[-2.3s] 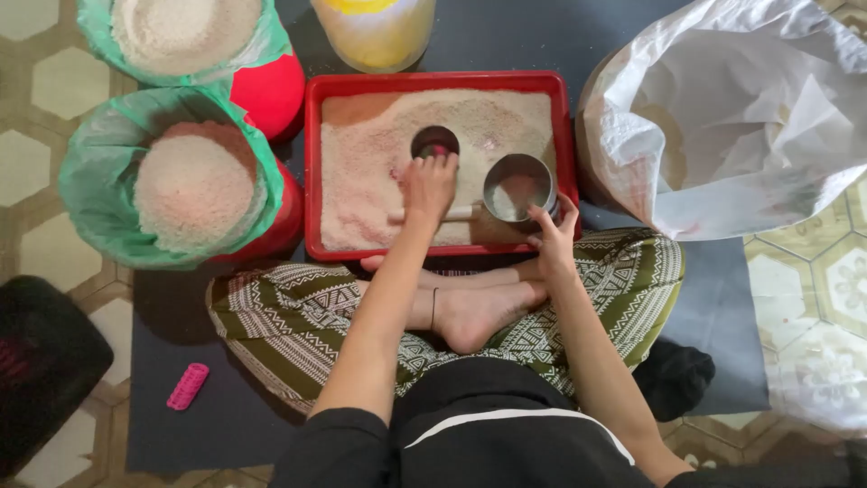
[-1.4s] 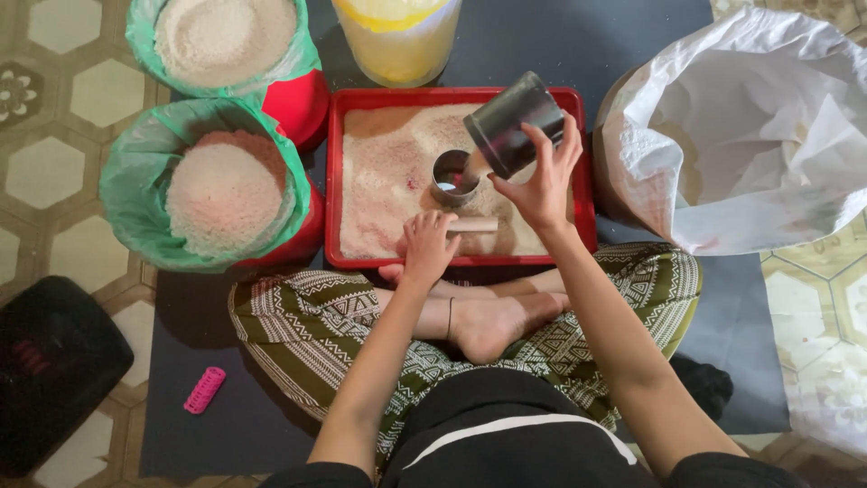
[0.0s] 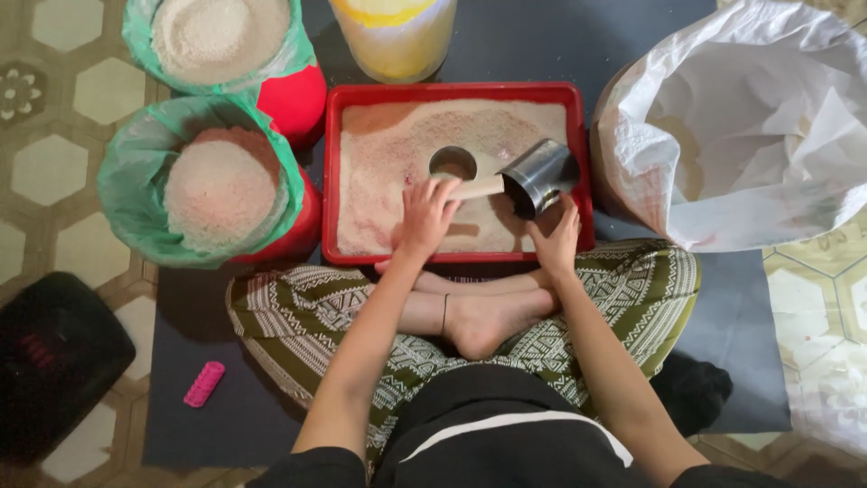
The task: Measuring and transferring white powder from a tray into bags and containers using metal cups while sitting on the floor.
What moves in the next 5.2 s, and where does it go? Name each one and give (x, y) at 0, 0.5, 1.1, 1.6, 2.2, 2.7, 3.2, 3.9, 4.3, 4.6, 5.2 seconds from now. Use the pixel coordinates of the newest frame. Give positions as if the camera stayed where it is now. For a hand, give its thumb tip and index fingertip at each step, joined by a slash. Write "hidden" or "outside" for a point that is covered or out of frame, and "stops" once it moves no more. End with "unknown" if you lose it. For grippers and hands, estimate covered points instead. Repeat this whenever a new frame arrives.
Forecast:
small steel cup: (452, 168) (452, 168) (458, 170) (429, 169) (129, 318) (132, 265) (131, 241) (144, 245) (155, 237) (73, 185) (131, 148)
pale leveling stick: (467, 190) (465, 142) (461, 217) stops
left hand: (463, 195)/(462, 176) (462, 152)/(459, 137) (472, 195)/(451, 148) (453, 194)/(413, 138) (160, 307)/(46, 337) (181, 268)/(61, 235) (162, 267)/(77, 192) (165, 276)/(108, 191) (171, 273)/(126, 188) (91, 214)/(18, 107) (156, 182)/(79, 91)

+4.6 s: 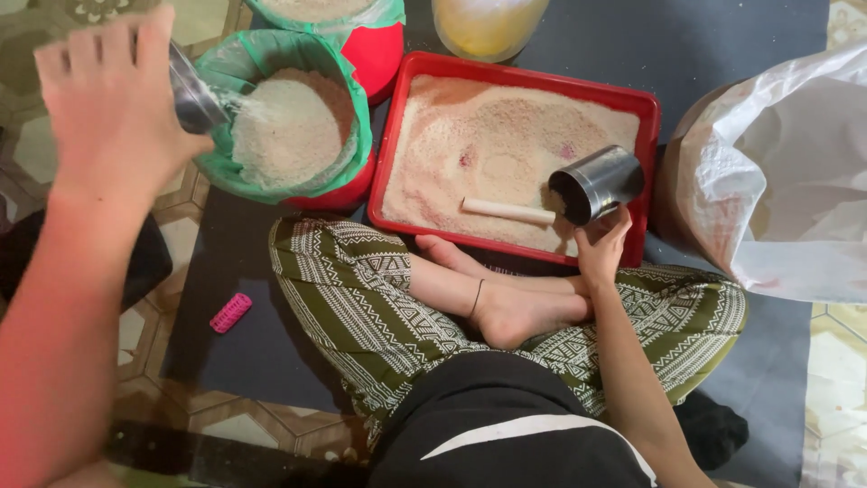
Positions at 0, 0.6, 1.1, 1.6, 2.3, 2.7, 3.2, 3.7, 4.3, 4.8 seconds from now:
small steel cup: (187, 92) (240, 70) (289, 108) (248, 88) (272, 84) (411, 90) (491, 165) (510, 168) (504, 149) (523, 150)
large dark steel cup: (596, 184) (598, 186) (593, 188) (595, 185) (596, 184) (595, 179) (602, 166) (589, 171) (579, 178) (586, 191)
left hand: (193, 124)/(165, 4) (253, 109)/(214, 4) (315, 134)/(249, 69) (276, 104)/(198, 53) (302, 100)/(220, 50) (433, 125)/(370, 42) (512, 174)/(468, 140) (526, 187)/(515, 187) (503, 148)/(487, 143) (528, 166)/(533, 167)
right hand: (578, 231)/(621, 203) (578, 231)/(623, 204) (574, 234)/(617, 205) (579, 231)/(624, 208) (594, 204)/(643, 164) (581, 213)/(623, 155) (561, 185)/(623, 154) (554, 194)/(605, 158) (574, 182)/(614, 177) (592, 196)/(625, 199)

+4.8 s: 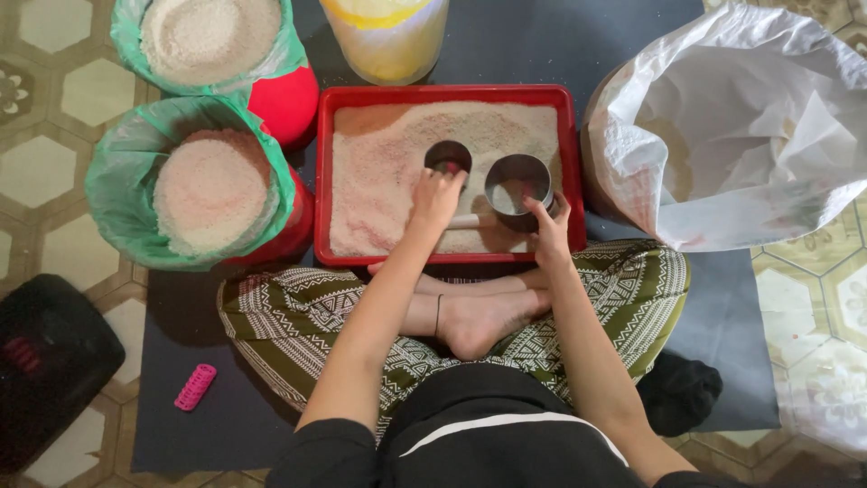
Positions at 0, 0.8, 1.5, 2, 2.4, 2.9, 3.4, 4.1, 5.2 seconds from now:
small steel cup: (447, 164) (454, 189) (454, 189) (454, 189) (454, 189) (454, 189) (454, 189) (454, 189) (85, 331)
large dark steel cup: (519, 190) (496, 133) (532, 175) (539, 204) stops
pale leveling stick: (458, 221) (467, 229) (465, 229) (464, 229) (468, 189) (464, 157) (462, 212) (452, 237) (452, 237)
left hand: (457, 178)/(463, 177) (465, 235)/(458, 226) (460, 240)/(456, 222) (459, 241)/(457, 221) (458, 198)/(461, 177) (457, 169)/(456, 152) (451, 217)/(457, 199) (476, 214)/(435, 163) (124, 318)/outside
right hand: (524, 194)/(559, 188) (481, 184)/(501, 122) (512, 207)/(546, 155) (519, 236)/(558, 193) stops

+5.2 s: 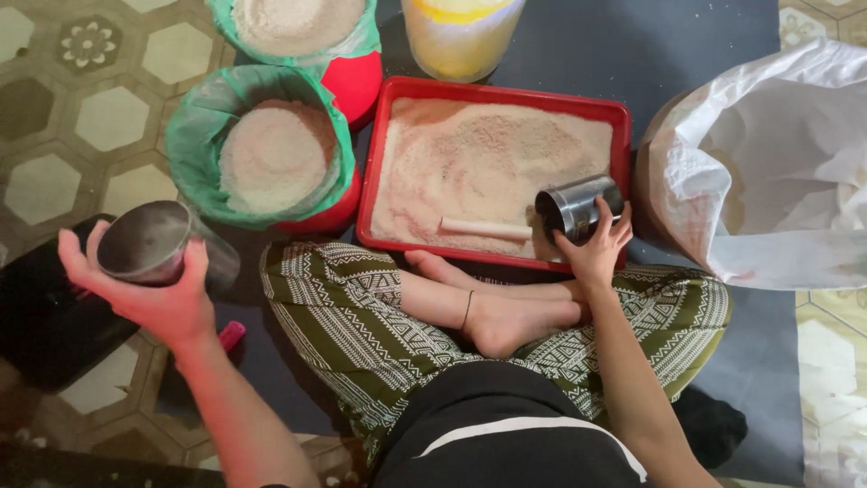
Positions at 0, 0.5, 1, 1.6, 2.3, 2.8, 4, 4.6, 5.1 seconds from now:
small steel cup: (163, 248) (222, 208) (187, 140) (156, 128) (461, 149) (478, 186) (479, 143) (511, 184) (511, 189)
large dark steel cup: (580, 209) (578, 209) (578, 208) (580, 207) (583, 200) (582, 190) (573, 204) (581, 176) (560, 147)
left hand: (191, 246)/(70, 235) (248, 207)/(194, 140) (194, 172)/(183, 90) (200, 158)/(193, 95) (481, 158)/(428, 117) (476, 182)/(459, 179) (494, 153)/(486, 142) (526, 209)/(525, 202) (482, 221)/(478, 205)
right hand: (557, 238)/(598, 197) (556, 238)/(597, 197) (556, 238)/(596, 198) (557, 237)/(598, 198) (552, 227)/(600, 192) (548, 212)/(599, 179) (588, 211)/(613, 206) (563, 196)/(617, 155) (541, 193)/(569, 134)

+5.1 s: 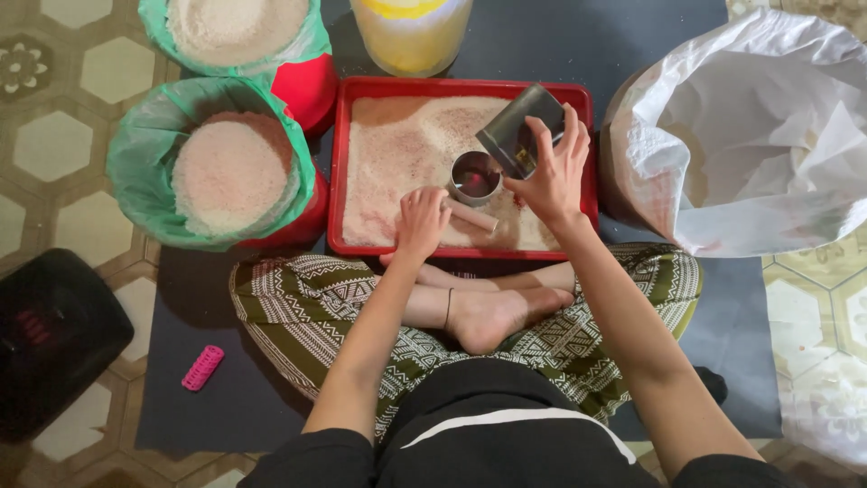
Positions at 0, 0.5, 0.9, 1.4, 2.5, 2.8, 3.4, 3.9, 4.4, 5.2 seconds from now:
small steel cup: (475, 178) (475, 178) (475, 178) (475, 178) (475, 178) (475, 178) (479, 169) (433, 144) (105, 300) (113, 248)
large dark steel cup: (522, 130) (512, 134) (548, 176) (552, 196) stops
pale leveling stick: (461, 211) (462, 212) (465, 216) (483, 162) (492, 187) (454, 204) (456, 194) stops
left hand: (451, 210)/(445, 194) (457, 218)/(451, 199) (461, 225)/(460, 208) (471, 172)/(475, 154) (484, 195)/(490, 173) (460, 218)/(469, 202) (494, 195)/(463, 144) (462, 164)/(394, 117) (134, 295)/(11, 326) (167, 241)/(41, 232)
right hand: (506, 178)/(529, 116) (506, 182)/(510, 127) (523, 211)/(555, 164) (519, 220)/(564, 188) (522, 218)/(565, 186) (522, 218)/(564, 186) (524, 219)/(566, 187) stops

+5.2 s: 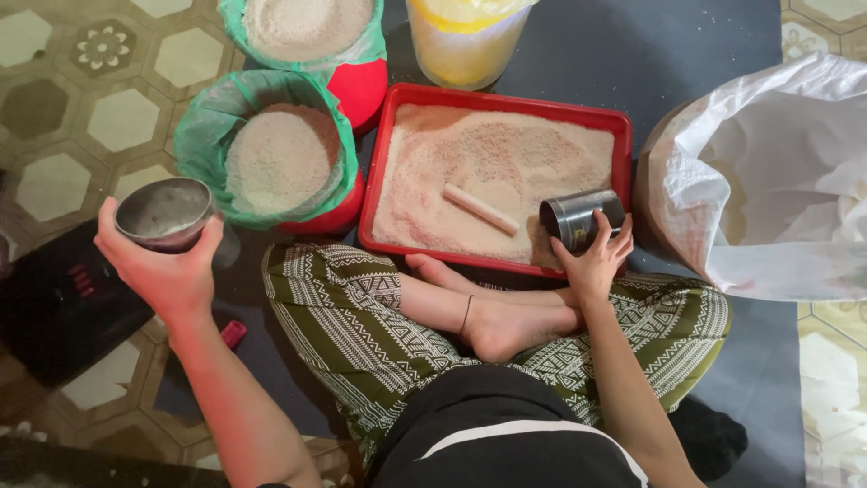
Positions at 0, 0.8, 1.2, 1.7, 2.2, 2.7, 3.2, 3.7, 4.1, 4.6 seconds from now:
small steel cup: (169, 220) (236, 199) (214, 175) (205, 149) (232, 145) (244, 137) (461, 213) (512, 223) (488, 177) (449, 192)
large dark steel cup: (581, 220) (581, 220) (580, 220) (583, 219) (583, 219) (584, 215) (584, 216) (582, 220) (587, 219) (591, 198)
left hand: (214, 220)/(113, 198) (257, 230)/(209, 152) (229, 211)/(197, 131) (216, 190)/(185, 95) (227, 167)/(227, 97) (251, 167)/(236, 94) (464, 243)/(446, 166) (512, 253)/(505, 195) (492, 201)/(472, 151) (458, 220)/(421, 174)
right hand: (553, 243)/(598, 209) (553, 244)/(597, 211) (552, 246)/(597, 212) (555, 244)/(599, 211) (554, 244)/(598, 210) (554, 241)/(598, 207) (550, 240)/(598, 211) (550, 244)/(596, 214) (548, 243)/(599, 215) (546, 216)/(601, 193)

